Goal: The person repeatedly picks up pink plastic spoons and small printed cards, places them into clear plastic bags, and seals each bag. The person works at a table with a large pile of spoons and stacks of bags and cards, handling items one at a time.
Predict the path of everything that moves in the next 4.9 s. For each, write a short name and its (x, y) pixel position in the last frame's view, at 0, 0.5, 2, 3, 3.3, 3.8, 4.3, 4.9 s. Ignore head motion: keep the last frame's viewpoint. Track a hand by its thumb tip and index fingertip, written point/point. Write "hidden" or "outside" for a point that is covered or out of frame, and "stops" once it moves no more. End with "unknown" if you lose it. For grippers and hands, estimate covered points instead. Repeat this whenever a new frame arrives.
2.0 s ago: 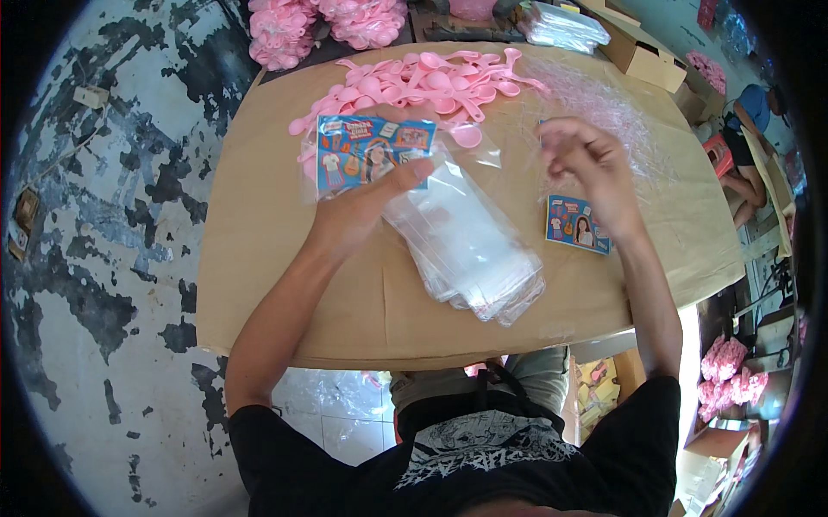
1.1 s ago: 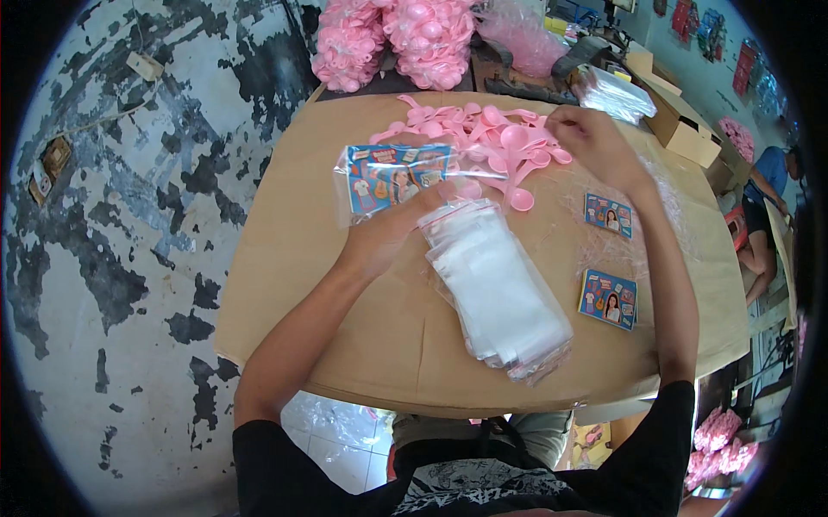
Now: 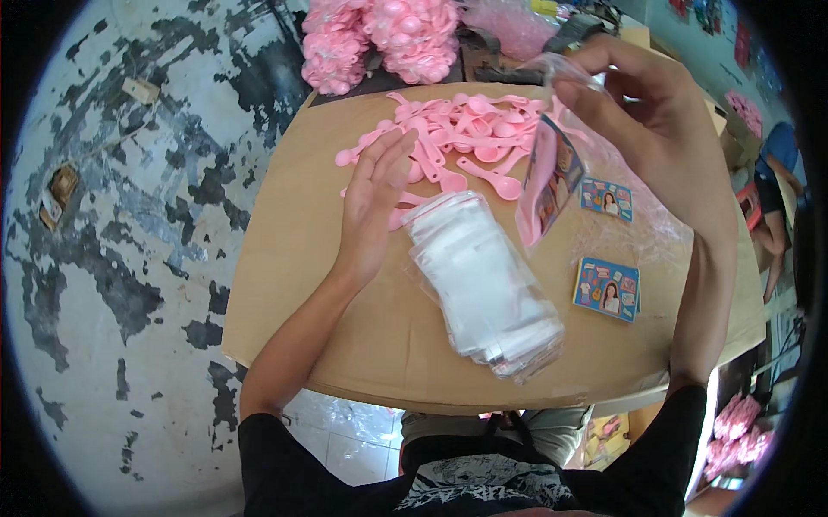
clear plastic bag: (549, 162) (546, 194) (480, 177) (470, 153) (482, 162) (466, 167) (473, 184) (574, 183)
blue printed card with yellow back: (556, 174) (545, 221) (479, 193) (467, 170) (481, 172) (467, 171) (473, 184) (575, 179)
pink plastic spoon: (536, 187) hidden (486, 203) (466, 172) (478, 180) (464, 173) (471, 187) (570, 192)
left hand: (418, 175)/(403, 128) (553, 241)/(564, 195) (457, 108)/(487, 108) (450, 98)/(474, 99) (458, 103)/(475, 103) (450, 114)/(467, 109) (448, 146)/(423, 149) (451, 142)/(460, 89)
right hand: (562, 109)/(560, 103) (552, 86)/(538, 64) (646, 116)/(643, 121) (499, 127)/(481, 112) (505, 109)/(485, 100) (525, 135)/(494, 129) (534, 150)/(504, 150) (593, 175)/(573, 134)

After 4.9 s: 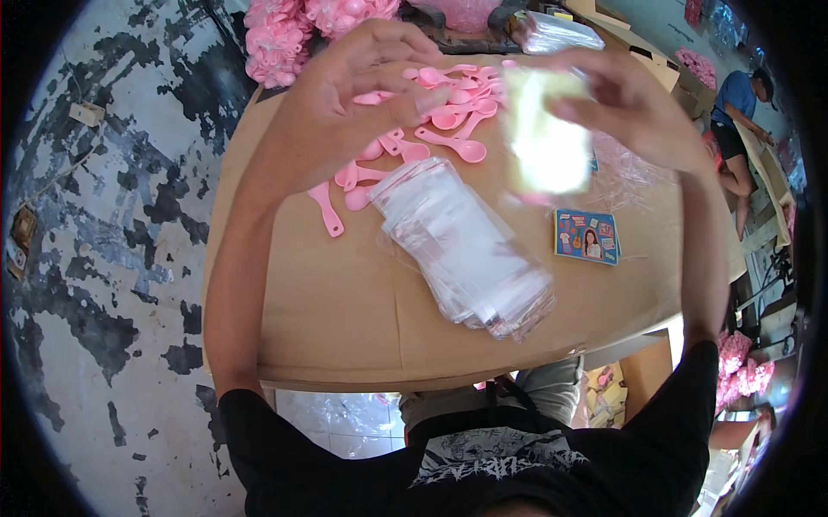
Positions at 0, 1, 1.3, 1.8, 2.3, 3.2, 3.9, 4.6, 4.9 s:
blue printed card with yellow back: (591, 159) (621, 147) (675, 166) (641, 175) (540, 153) (496, 183) (524, 86) (464, 155) (463, 179)
clear plastic bag: hidden hidden hidden hidden hidden (466, 239) (532, 166) (361, 139) (332, 140)
left hand: (419, 102)/(423, 50) (423, 225)/(411, 202) (435, 225)/(399, 196) (420, 200)/(394, 177) (407, 194)/(393, 167) (458, 260)/(460, 246) (475, 249)/(467, 217) (412, 159)/(430, 156) (372, 133)/(392, 135)
right hand: (565, 123)/(539, 87) (615, 144)/(610, 143) (674, 166)/(658, 161) (631, 155)/(622, 148) (554, 143)/(547, 146) (503, 223)/(503, 216) (545, 111)/(534, 116) (487, 179)/(473, 144) (488, 207)/(476, 184)

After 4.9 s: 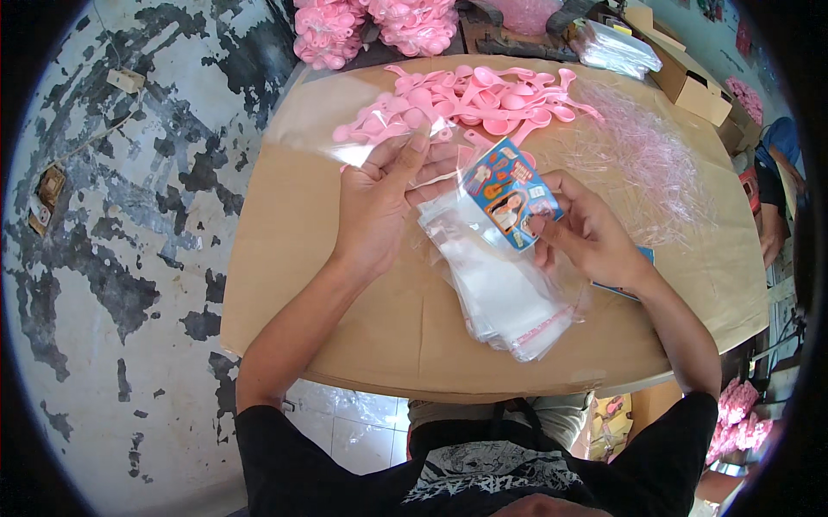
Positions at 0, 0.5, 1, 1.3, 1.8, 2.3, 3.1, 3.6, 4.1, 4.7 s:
blue printed card with yellow back: (510, 194) (501, 191) (481, 183) (482, 185) (367, 140) (361, 142) (538, 209) (452, 284) (415, 274) (399, 299)
clear plastic bag: (378, 136) (406, 136) (480, 188) (493, 192) (394, 137) (390, 139) (534, 176) (456, 250) (430, 244) (415, 275)
pink plastic spoon: hidden hidden hidden hidden hidden (506, 135) (528, 204) (469, 254) (439, 264) (425, 280)
left hand: (420, 134)/(440, 137) (446, 152)/(466, 146) (512, 217)/(518, 205) (491, 201)/(498, 163) (418, 135)/(403, 104) (408, 127)/(402, 95) (473, 203)/(464, 127) (487, 227)/(509, 191) (438, 196)/(464, 183) (435, 215)/(452, 194)
right hand: (531, 226)/(522, 199) (522, 224)/(519, 201) (517, 224)/(503, 206) (521, 218)/(507, 210) (487, 116)/(476, 101) (534, 130)/(520, 126) (517, 88)/(515, 90) (480, 157)/(467, 90) (476, 163)/(458, 129) (465, 196)/(461, 177)

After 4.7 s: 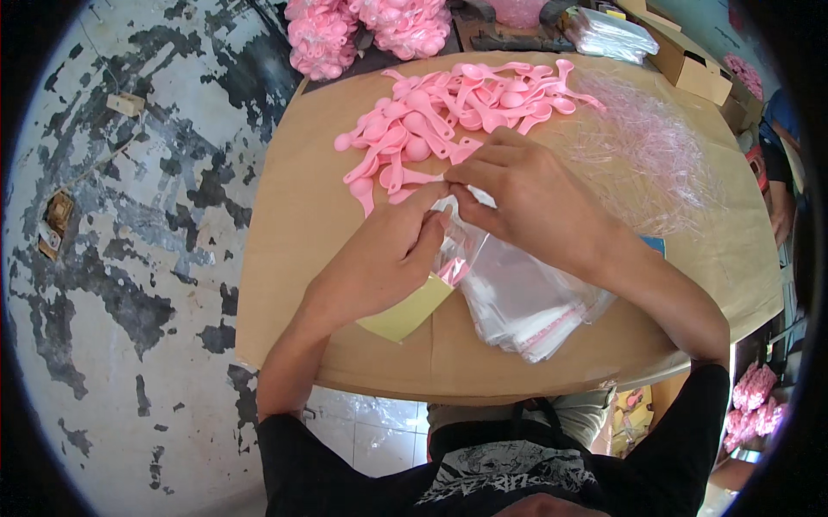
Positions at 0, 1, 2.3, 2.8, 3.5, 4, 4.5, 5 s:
blue printed card with yellow back: (405, 308) (412, 247) (476, 260) (484, 259) (515, 239) hidden hidden hidden
clear plastic bag: (420, 282) (411, 218) (472, 246) (483, 246) (514, 230) hidden hidden hidden
pink plastic spoon: (431, 287) (423, 225) (483, 236) (494, 236) (525, 221) hidden hidden hidden
clear plastic bag: hidden hidden (577, 274) (577, 274) (577, 274) (569, 254) (545, 226) (499, 241)
left hand: (437, 220)/(453, 198) (379, 136)/(412, 118) (433, 164)/(464, 145) (446, 195)/(468, 186) (459, 186)/(451, 172) outside outside (509, 338)/(522, 307)
right hand: (466, 199)/(461, 180) (669, 91)/(668, 108) (487, 184)/(464, 161) (539, 195)/(510, 197) (550, 197)/(524, 164) (569, 238)/(573, 210) (555, 220)/(560, 201) (514, 235)/(507, 203)

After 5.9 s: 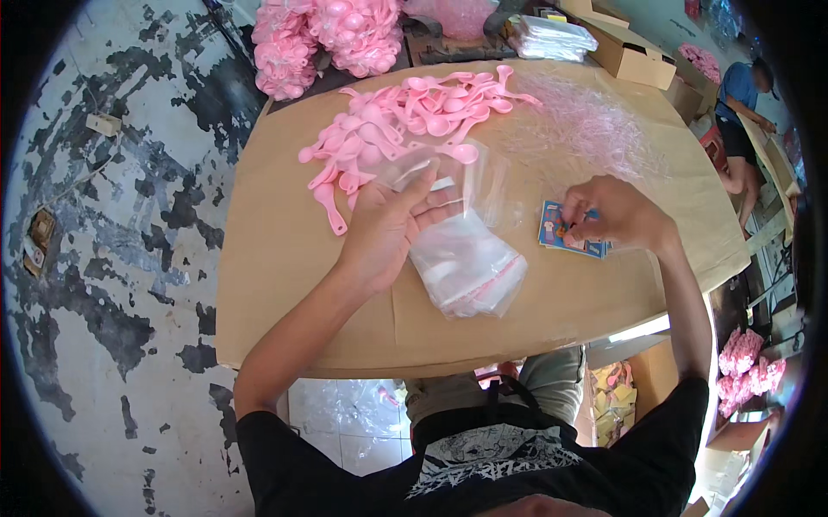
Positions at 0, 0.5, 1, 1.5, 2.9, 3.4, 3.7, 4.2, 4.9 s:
clear plastic bag: (433, 181) (401, 187) (328, 164) (327, 155) (382, 163) (283, 154) (317, 151) (322, 157) (341, 156)
blue printed card with yellow back: (573, 227) (561, 180) (431, 147) (420, 161) (370, 164) (254, 170) (285, 161) (294, 165) (312, 170)
pink plastic spoon: hidden hidden hidden hidden hidden hidden hidden (445, 113) (405, 123)
left hand: (423, 159)/(436, 152) (406, 169)/(412, 159) (357, 148)/(363, 138) (367, 151)/(369, 134) (393, 167)/(401, 138) (344, 172)/(317, 126) (328, 154)/(313, 122) (330, 153)/(316, 124) (349, 153)/(338, 127)
right hand: (573, 239)/(568, 212) (559, 194)/(565, 184) (439, 157)/(439, 155) (435, 180)/(442, 175) (410, 160)/(403, 159) (380, 92)/(372, 145) (422, 120)/(433, 123) (444, 133)/(445, 130) (421, 97)/(429, 97)

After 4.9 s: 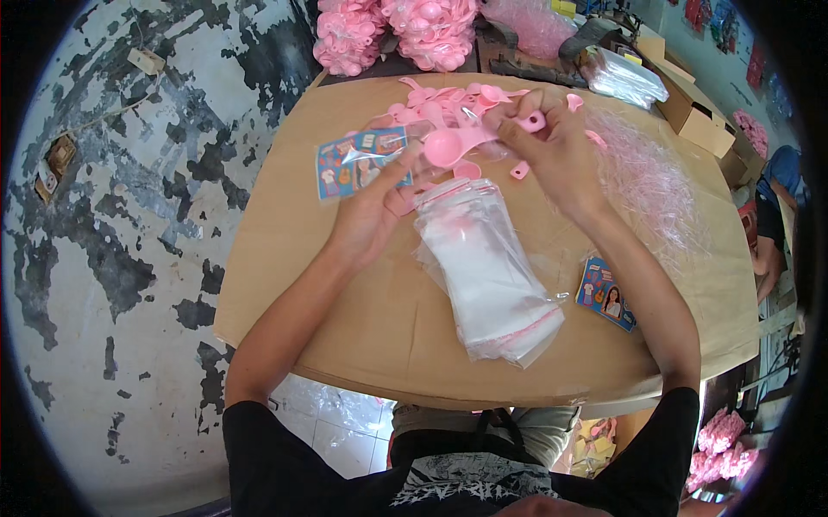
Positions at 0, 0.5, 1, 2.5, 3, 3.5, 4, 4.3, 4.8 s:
clear plastic bag: (399, 155) (409, 179) (452, 142) (455, 209) (435, 227) (415, 255) (401, 208) (418, 191) (432, 205)
blue printed card with yellow back: (364, 163) (384, 182) (452, 164) (448, 245) (434, 265) (403, 287) (403, 243) (416, 224) (432, 225)
pink plastic spoon: (476, 136) (428, 178) (449, 138) (454, 205) (442, 237) (423, 264) (414, 212) (429, 195) (443, 197)
left hand: (408, 154)/(401, 121) (430, 169)/(438, 139) (376, 144)/(387, 132) (439, 203)/(456, 177) (401, 164)/(419, 146) (426, 191)/(436, 163) (370, 134)/(396, 130) (375, 127)/(409, 122) (390, 138)/(420, 129)
right hand: (501, 113)/(508, 115) (453, 174)/(458, 152) (495, 75)/(488, 65) (482, 127)/(484, 136) (466, 122)/(457, 98) (444, 167)/(445, 148) (642, 85)/(624, 89) (638, 122)/(629, 103) (454, 168)/(445, 153)

